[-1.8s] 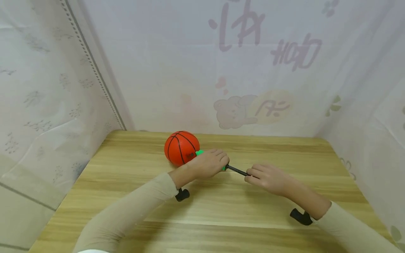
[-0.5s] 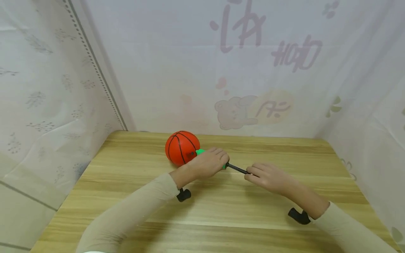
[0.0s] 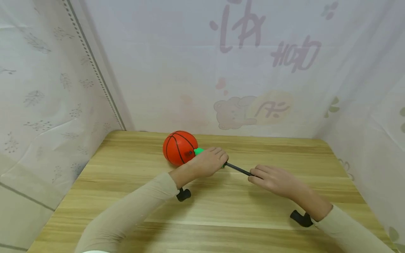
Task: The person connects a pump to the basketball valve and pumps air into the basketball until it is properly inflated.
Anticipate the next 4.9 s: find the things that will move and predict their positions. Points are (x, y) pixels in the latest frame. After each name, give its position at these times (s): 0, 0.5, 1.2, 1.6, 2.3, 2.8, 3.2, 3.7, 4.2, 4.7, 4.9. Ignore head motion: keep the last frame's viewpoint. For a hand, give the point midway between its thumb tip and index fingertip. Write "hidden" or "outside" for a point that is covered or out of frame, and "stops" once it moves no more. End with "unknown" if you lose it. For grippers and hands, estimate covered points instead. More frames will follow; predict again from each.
right hand: (247, 180) (230, 171) (252, 182) (234, 173) (247, 179) (244, 176) (231, 171) (248, 182) (244, 176) (231, 170) (239, 175)

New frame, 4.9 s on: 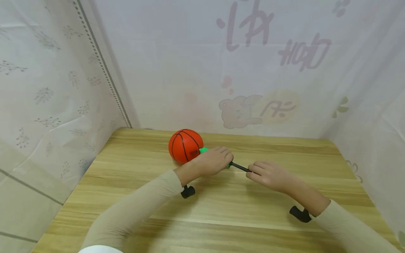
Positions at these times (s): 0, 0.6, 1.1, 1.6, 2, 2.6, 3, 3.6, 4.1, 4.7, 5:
small orange basketball: (186, 147) (186, 147) (186, 147) (186, 147) (192, 148) stops
green hand pump with black plunger: (219, 158) (219, 159) (224, 160) (224, 160) (227, 160) stops
left hand: (225, 165) (226, 164) (230, 167) (230, 168) (212, 151) (198, 152) (198, 150) stops
right hand: (245, 176) (257, 179) (240, 173) (241, 170) (244, 170) (245, 166) (244, 168) (243, 170) (240, 163) (219, 151) (209, 154)

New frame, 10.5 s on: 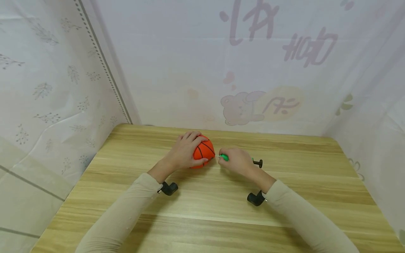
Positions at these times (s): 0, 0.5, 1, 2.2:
green hand pump with black plunger: (239, 160) (239, 157) (260, 154) (260, 163)
right hand: (216, 161) (217, 159) (237, 154) (241, 165)

